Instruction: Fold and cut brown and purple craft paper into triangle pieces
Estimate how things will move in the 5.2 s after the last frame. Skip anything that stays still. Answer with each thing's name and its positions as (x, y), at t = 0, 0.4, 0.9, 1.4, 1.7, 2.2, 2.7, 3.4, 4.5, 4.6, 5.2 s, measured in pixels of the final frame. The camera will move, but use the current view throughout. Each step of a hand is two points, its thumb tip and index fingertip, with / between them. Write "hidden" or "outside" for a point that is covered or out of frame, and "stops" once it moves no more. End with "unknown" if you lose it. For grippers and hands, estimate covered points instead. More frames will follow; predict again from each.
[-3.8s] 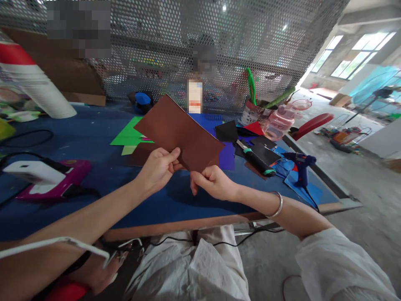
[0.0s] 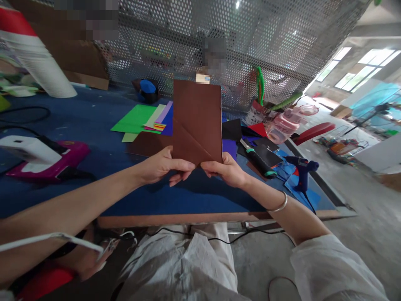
brown craft paper sheet: (197, 122) (191, 116) (193, 126) (208, 125) (202, 137) (184, 157) (184, 160) (195, 171) stops
green and black utility knife: (258, 160) (258, 160) (258, 160) (258, 160) (258, 160) (259, 159) (260, 158) (239, 242) (235, 237) (236, 238) (235, 242)
left hand: (196, 170)/(183, 177) (184, 164)/(173, 170) (191, 166)/(179, 177) (187, 158)/(162, 167) (176, 130)/(168, 146) (202, 181)/(209, 165) (202, 186)/(205, 170) (196, 204)/(195, 198) (197, 201)/(191, 195) (197, 200)/(191, 196) (197, 198)/(191, 195)
right hand: (199, 164)/(212, 177) (203, 163)/(214, 174) (198, 166)/(206, 177) (204, 159)/(214, 167) (204, 170)/(214, 174) (227, 152)/(236, 158) (259, 165)/(258, 156) (240, 249)/(227, 225) (237, 238)/(224, 210) (237, 241)/(223, 212) (234, 241)/(221, 214)

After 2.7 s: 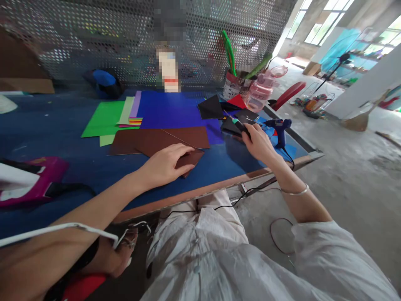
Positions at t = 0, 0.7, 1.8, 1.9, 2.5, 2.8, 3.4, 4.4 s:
brown craft paper sheet: (170, 147) (184, 154) (183, 154) (183, 154) (184, 154) (184, 155) (191, 150) (191, 152)
green and black utility knife: (241, 128) (237, 199) (234, 196) (235, 196) (234, 199) (234, 201) (250, 184) (245, 201)
left hand: (195, 166)/(194, 152) (193, 181)/(192, 177) (193, 179)/(187, 176) (193, 178)/(187, 176) (193, 177)/(187, 176) (194, 177)/(187, 177) (193, 165)/(188, 163) (189, 177)/(177, 169)
right hand: (242, 134)/(240, 127) (237, 202)/(224, 190) (234, 196)/(219, 180) (234, 198)/(219, 182) (232, 199)/(217, 183) (230, 200)/(216, 184) (247, 183)/(235, 165) (240, 198)/(225, 185)

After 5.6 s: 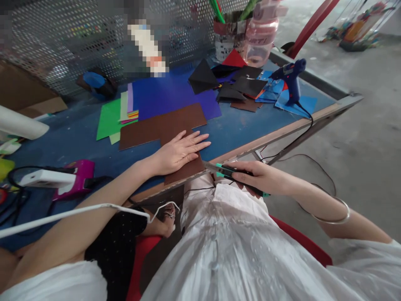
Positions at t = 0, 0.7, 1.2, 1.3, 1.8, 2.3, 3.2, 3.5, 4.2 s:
brown craft paper sheet: (182, 155) (185, 149) (194, 138) (194, 138) (194, 135) stops
green and black utility knife: (234, 176) (238, 170) (247, 164) (247, 165) (246, 166) (243, 169) (237, 171) (236, 172) (233, 173)
left hand: (198, 153)/(210, 144) (201, 175)/(206, 141) (206, 144)/(217, 137) (208, 147)/(218, 138) stops
right hand: (229, 175)/(217, 169) (231, 168)/(224, 171) (236, 162)/(244, 173) (236, 162)/(247, 174) (237, 165)/(237, 173) (234, 168)/(241, 178) (229, 170)/(240, 181) (228, 171)/(239, 182) (226, 171)/(236, 181)

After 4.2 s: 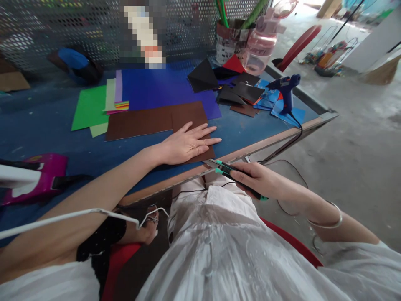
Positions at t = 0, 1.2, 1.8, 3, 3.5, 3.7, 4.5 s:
brown craft paper sheet: (191, 134) (178, 146) stops
green and black utility knife: (234, 176) (231, 174) (225, 178) (220, 183) (215, 183) stops
left hand: (208, 147)/(219, 140) (198, 154)/(212, 146) stops
right hand: (227, 173)/(236, 184) (225, 173)/(236, 183) (220, 177)/(234, 187) (214, 181)/(227, 191) (212, 183)/(225, 192) stops

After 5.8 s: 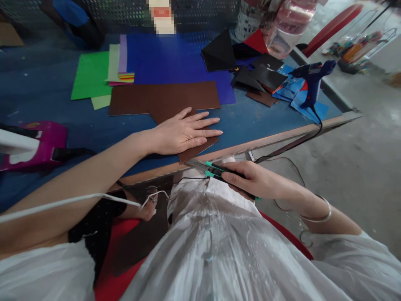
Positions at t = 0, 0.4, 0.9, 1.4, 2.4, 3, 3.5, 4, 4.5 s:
brown craft paper sheet: (182, 127) (183, 128) (184, 126) (183, 124) (169, 67) (167, 60) (171, 53) (167, 54) (181, 49)
brown paper half-sheet: hidden hidden hidden hidden hidden hidden hidden (145, 98) (147, 84)
green and black utility knife: (222, 175) (233, 186) (256, 101) (242, 84) stops
left hand: (207, 140)/(221, 134) (206, 139)/(221, 133) (181, 103)/(187, 87) (155, 95)/(158, 86) (145, 71)/(178, 84) (140, 68)/(170, 76) (148, 65)/(176, 80) (144, 66)/(166, 75) (144, 73)/(141, 76)
right hand: (219, 177)/(231, 186) (233, 188)/(236, 196) (255, 113)/(252, 102) (189, 124)/(206, 119) (187, 71)/(196, 80) (188, 74)/(195, 78) (182, 78)/(194, 78) (186, 75)/(194, 75) (202, 62)/(204, 64)

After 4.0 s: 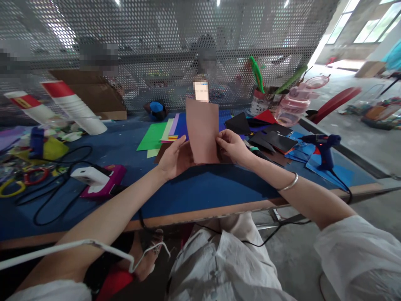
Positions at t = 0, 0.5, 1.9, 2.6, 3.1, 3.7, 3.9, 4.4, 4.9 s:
brown craft paper sheet: (203, 131) (212, 127) (198, 198) (216, 238) (215, 167) (201, 147) (197, 142) (194, 141) (191, 137)
brown paper half-sheet: (184, 156) (187, 147) (195, 148) (230, 126) (227, 125) (227, 125) hidden hidden hidden
left hand: (188, 136)/(200, 141) (187, 140)/(184, 141) (189, 138)/(184, 140) (212, 213)/(220, 187) (201, 154)/(197, 152) (183, 138)/(178, 139) (178, 134)/(173, 135) (168, 125)/(168, 130) (161, 130)/(184, 130)
right hand: (213, 140)/(219, 140) (225, 131)/(227, 132) (213, 139)/(213, 146) (239, 127)/(236, 123) (218, 130)/(214, 143) (224, 121)/(219, 136) (227, 130)/(223, 123) (220, 137)/(210, 141) unknown

